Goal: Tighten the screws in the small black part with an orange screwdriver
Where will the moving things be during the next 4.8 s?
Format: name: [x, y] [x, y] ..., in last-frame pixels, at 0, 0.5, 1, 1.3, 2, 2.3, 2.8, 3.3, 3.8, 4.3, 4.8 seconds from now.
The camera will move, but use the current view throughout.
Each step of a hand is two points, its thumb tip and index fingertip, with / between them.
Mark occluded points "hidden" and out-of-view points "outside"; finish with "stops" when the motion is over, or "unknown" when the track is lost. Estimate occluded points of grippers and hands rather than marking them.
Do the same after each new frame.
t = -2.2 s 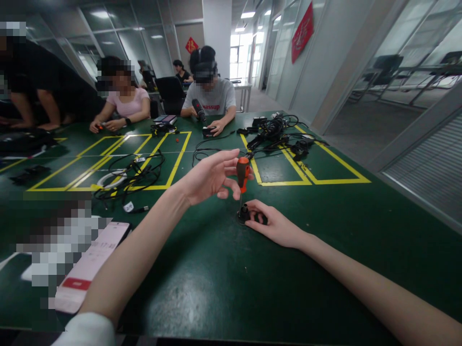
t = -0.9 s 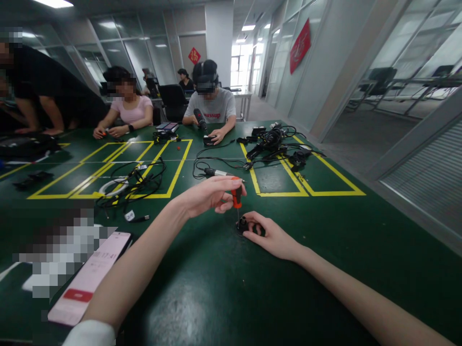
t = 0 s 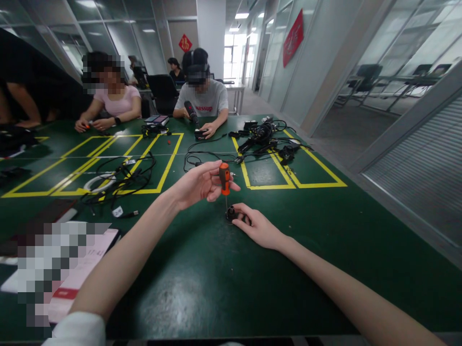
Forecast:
left hand: [225, 162]/[230, 181] [227, 164]/[232, 183] [231, 172]/[237, 183] [227, 162]/[234, 183] [229, 161]/[236, 186] [233, 171]/[234, 183] [228, 164]/[232, 182] [227, 161]/[234, 185] [232, 173]/[238, 184] [230, 166]/[234, 182] [229, 163]/[236, 186]

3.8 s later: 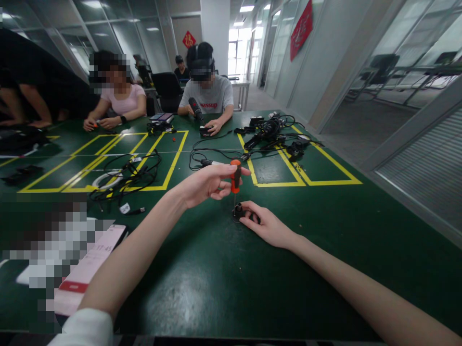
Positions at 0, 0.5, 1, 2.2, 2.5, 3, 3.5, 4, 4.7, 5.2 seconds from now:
left hand: [241, 168]/[246, 180] [238, 161]/[242, 178] [236, 158]/[243, 182] [239, 161]/[244, 174] [241, 166]/[243, 180] [241, 163]/[247, 175] [236, 157]/[242, 179] [241, 168]/[245, 181] [236, 158]/[243, 180] [241, 166]/[245, 180]

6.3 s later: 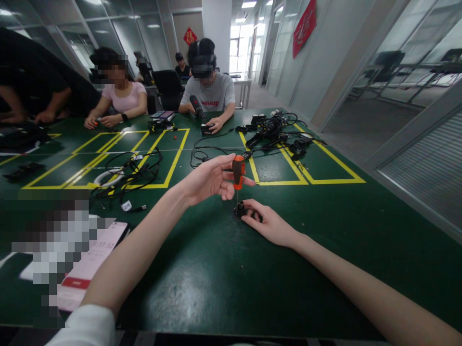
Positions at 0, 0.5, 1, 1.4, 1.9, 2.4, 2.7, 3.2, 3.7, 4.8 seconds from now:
left hand: [238, 155]/[244, 175] [241, 158]/[246, 177] [244, 161]/[250, 177] [238, 152]/[243, 177] [245, 162]/[246, 177] [243, 156]/[249, 174] [245, 162]/[250, 176] [242, 156]/[246, 173] stops

